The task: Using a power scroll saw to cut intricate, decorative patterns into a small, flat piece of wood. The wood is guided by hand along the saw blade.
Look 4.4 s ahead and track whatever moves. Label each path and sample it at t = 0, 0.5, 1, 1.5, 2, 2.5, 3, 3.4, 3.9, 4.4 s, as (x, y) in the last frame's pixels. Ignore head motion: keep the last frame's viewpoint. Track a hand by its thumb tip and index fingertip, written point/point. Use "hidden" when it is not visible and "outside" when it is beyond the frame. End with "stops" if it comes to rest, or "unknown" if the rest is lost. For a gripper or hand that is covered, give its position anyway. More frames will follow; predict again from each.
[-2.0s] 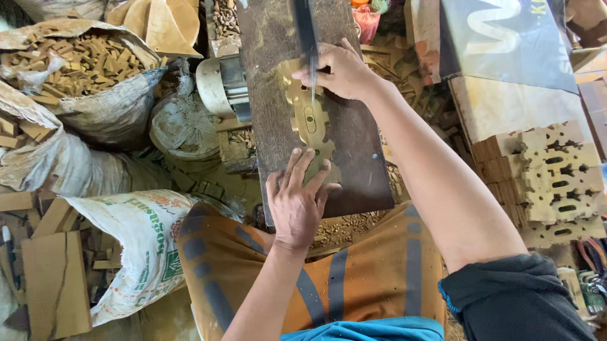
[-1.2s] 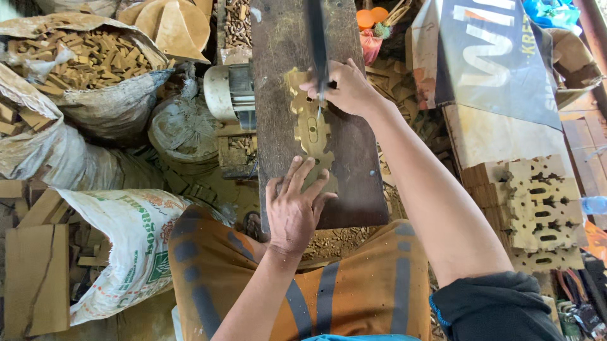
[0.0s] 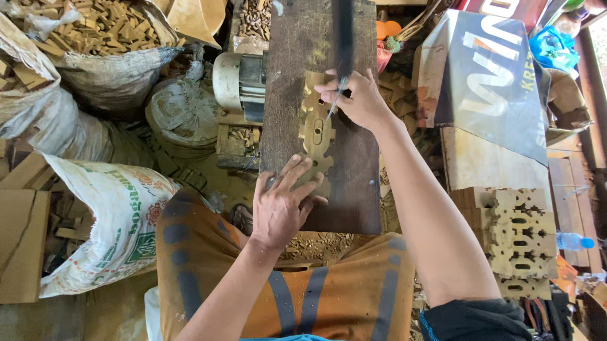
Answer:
carved wooden strip with oval slot: (318, 132) (317, 125) (319, 128) (320, 126) (323, 130) (334, 118) hidden hidden hidden (328, 114)
left hand: (314, 204)/(322, 183) (326, 195)/(322, 177) (250, 197)/(254, 200) (255, 197)/(253, 201) (288, 6)/outside (440, 39)/(412, 47) (428, 42)/(394, 57) (411, 68)/(384, 64) (407, 72)/(387, 64) (406, 74)/(388, 66)
right hand: (318, 97)/(320, 95) (319, 102)/(321, 91) (312, 114)/(323, 87) (311, 111)/(323, 85) (315, 114)/(321, 76) (359, 116)/(360, 83) (338, 93)/(345, 99) (323, 134)/(318, 123) (328, 128)/(334, 141) (326, 139)/(328, 140)

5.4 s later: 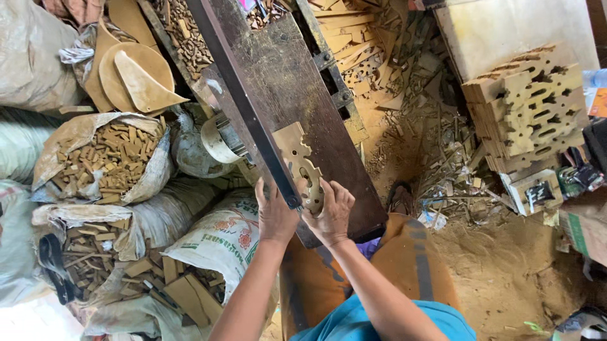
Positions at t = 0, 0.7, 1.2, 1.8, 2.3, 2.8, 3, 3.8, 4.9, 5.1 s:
carved wooden strip with oval slot: (303, 174) (311, 206) (519, 208) (558, 159) (550, 158) (545, 154) stops
carved wooden strip with drilled holes: hidden hidden hidden hidden hidden hidden hidden (550, 176) (332, 298) (328, 334)
left hand: (290, 204)/(301, 184) (255, 248)/(251, 230) (401, 250)/(419, 247) (367, 208)/(369, 201) unknown
right hand: (309, 216)/(321, 183) (324, 241)/(323, 207) (502, 249)/(526, 240) (534, 160)/(557, 171) (566, 161)/(564, 165) (511, 142)/(548, 128) (519, 147)/(545, 131) (573, 214)/(533, 195) outside/(379, 294) outside/(367, 329)

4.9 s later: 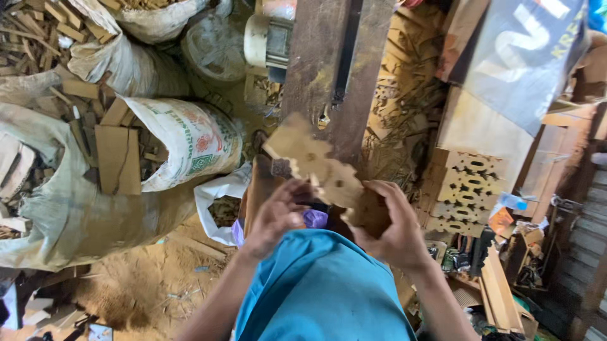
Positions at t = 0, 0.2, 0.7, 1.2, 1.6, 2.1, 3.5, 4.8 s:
carved wooden strip with drilled holes: (322, 174) (317, 185) (310, 184) (289, 191) (300, 166) (307, 133) (320, 110) (332, 90)
left hand: (300, 221)/(299, 181) (318, 213)/(325, 187) (295, 208)/(304, 199) (297, 218)/(296, 214) (288, 194)/(295, 189) (274, 148)/(286, 159) (323, 125)/(325, 123) (400, 78)/(383, 73)
right hand: (355, 234)/(366, 186) (351, 233)/(360, 188) (336, 242)/(351, 198) (326, 238)/(335, 194) (318, 222)/(335, 179) (326, 187)/(340, 147) (332, 153)/(347, 117) (331, 115)/(335, 123)

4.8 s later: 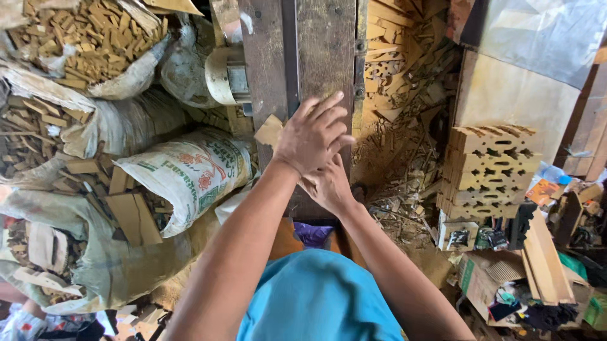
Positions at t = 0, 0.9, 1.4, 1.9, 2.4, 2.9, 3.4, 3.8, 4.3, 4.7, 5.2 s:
carved wooden strip with drilled holes: (296, 152) (302, 164) (301, 174) (300, 171) (302, 164) (305, 171) (301, 163) (296, 175) stops
left hand: (358, 146)/(339, 138) (357, 152)/(345, 135) (278, 203)/(271, 190) (278, 218)/(274, 210) (265, 161)/(266, 158) (262, 163)/(263, 161) (253, 176)/(258, 175) (285, 215)/(280, 202) (283, 209)/(281, 199) (291, 211)/(288, 201) (284, 209)/(287, 208)
right hand: (299, 181)/(306, 185) (313, 176)/(313, 171) (310, 213)/(309, 209) (296, 167)/(309, 150) (298, 160)/(307, 131) (298, 164)/(303, 147) (302, 155)/(311, 137) (304, 154)/(317, 126) (301, 157)/(314, 132) (298, 158)/(310, 132) (299, 154)/(310, 140)

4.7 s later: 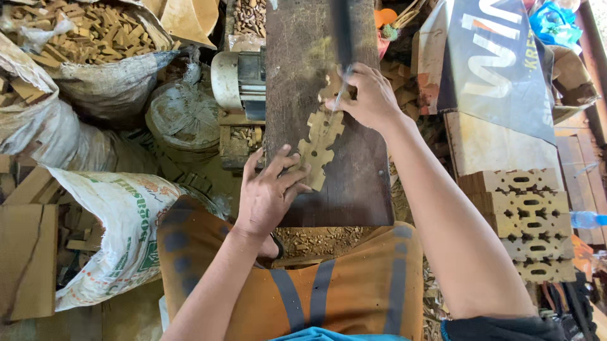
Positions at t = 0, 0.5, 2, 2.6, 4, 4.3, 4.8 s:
left hand: (311, 192)/(306, 177) (301, 188)/(308, 180) (321, 189)/(325, 179) (314, 191)/(325, 177) (366, 177)/(354, 164) (368, 172)/(356, 162) (322, 160)/(337, 157)
right hand: (326, 108)/(339, 82) (324, 109)/(338, 97) (318, 106)/(318, 70) (318, 105)/(321, 72) (301, 104)/(319, 56) (341, 90)/(346, 74) (345, 161)/(354, 150)

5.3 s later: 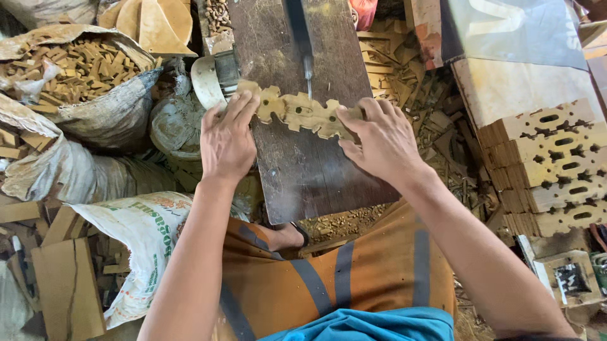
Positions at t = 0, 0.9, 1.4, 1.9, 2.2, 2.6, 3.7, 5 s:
carved wooden strip with drilled holes: (300, 111) (299, 117) (296, 119) (299, 121) (302, 122) (302, 123) (308, 121) (306, 116)
left hand: (244, 125)/(259, 105) (242, 166)/(258, 145) (233, 162)/(259, 158) (262, 183)/(271, 170) (279, 192)/(283, 177) (294, 191)/(295, 180) (322, 185)/(326, 177) (316, 186)/(326, 172)
right hand: (345, 146)/(341, 120) (349, 121)/(339, 100) (349, 110)/(323, 92) (327, 96)/(316, 86) (321, 94)/(314, 87) (317, 90)/(302, 81) (302, 90)/(284, 84) (300, 86)/(282, 81)

